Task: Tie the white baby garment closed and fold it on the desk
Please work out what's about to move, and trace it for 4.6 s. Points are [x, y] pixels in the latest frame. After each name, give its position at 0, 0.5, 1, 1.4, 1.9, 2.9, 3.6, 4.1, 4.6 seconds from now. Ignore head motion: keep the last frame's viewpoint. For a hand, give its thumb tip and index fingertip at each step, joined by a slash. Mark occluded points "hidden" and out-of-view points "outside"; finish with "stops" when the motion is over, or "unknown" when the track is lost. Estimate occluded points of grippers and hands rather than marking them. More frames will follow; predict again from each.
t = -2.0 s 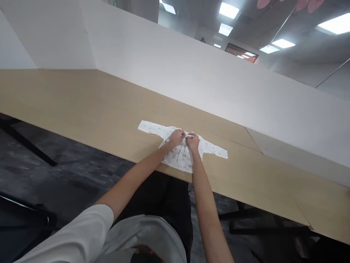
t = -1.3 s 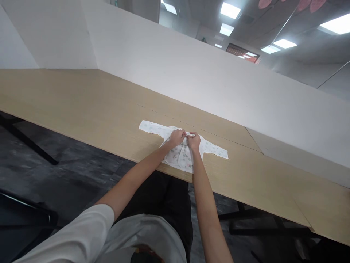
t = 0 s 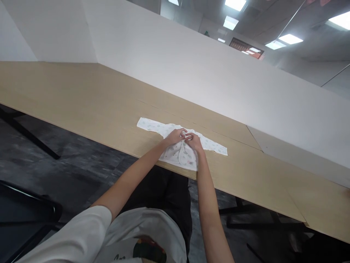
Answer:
left hand: [184, 137]/[187, 133] [186, 138]/[189, 135] [185, 145]/[189, 139] [181, 149]/[188, 143] [181, 150]/[187, 143] [180, 135]/[182, 136] [184, 133]/[183, 134] [185, 133]/[186, 133] [186, 133]/[187, 133]
right hand: [187, 141]/[185, 136] [188, 140]/[187, 136] [185, 147]/[186, 146] [185, 152]/[184, 149] [183, 150]/[186, 149] [182, 135]/[186, 139] [197, 134]/[193, 136] [189, 134]/[187, 136] [187, 135]/[186, 135]

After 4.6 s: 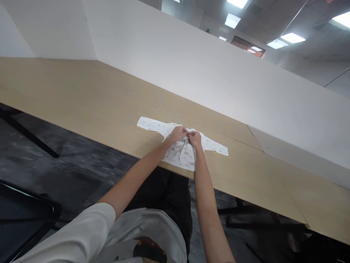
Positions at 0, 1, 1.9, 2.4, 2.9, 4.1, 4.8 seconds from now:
left hand: [187, 133]/[187, 133] [181, 135]/[183, 137] [184, 140]/[186, 141] [183, 140]/[186, 140] [186, 139]/[187, 135] [182, 150]/[184, 149] [185, 148]/[186, 147]
right hand: [188, 134]/[187, 135] [186, 134]/[189, 140] [188, 140]/[191, 141] [188, 141]/[186, 140] [186, 141]/[187, 141] [186, 150]/[191, 151] [185, 151]/[187, 151]

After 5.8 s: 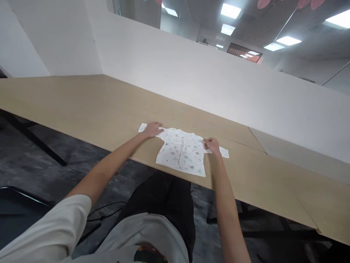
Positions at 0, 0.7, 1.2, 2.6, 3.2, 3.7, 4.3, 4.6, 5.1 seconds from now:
white patterned baby garment: [182, 151] [197, 123] [193, 150] [193, 150] [192, 150] [192, 150] [191, 158] [191, 154] [188, 151]
left hand: [165, 132]/[164, 128] [157, 104]/[156, 105] [147, 130]/[148, 131] [189, 136]/[191, 132] [167, 152]/[173, 151] [175, 153]/[178, 155] [168, 155]/[176, 152] [171, 140]/[178, 127] [174, 138]/[177, 129]
right hand: [202, 142]/[203, 145] [244, 136]/[244, 135] [240, 174]/[237, 171] [142, 194]/[140, 190] [206, 180]/[203, 175] [214, 168]/[207, 163] [217, 172]/[213, 168] [217, 157]/[218, 150] [207, 151]/[205, 150]

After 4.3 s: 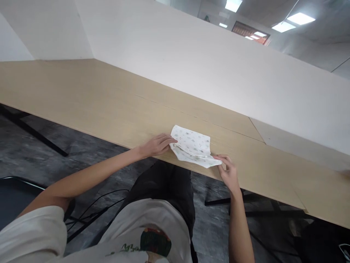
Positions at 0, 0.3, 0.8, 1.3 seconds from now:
white patterned baby garment: [192, 148] [192, 144] [188, 141] [188, 140]
left hand: [169, 145]/[177, 142] [172, 130]/[178, 117] [174, 128]/[178, 119] [176, 127]/[178, 124]
right hand: [217, 162]/[213, 158] [218, 147]/[218, 140] [207, 141]/[206, 141] [207, 138]/[207, 137]

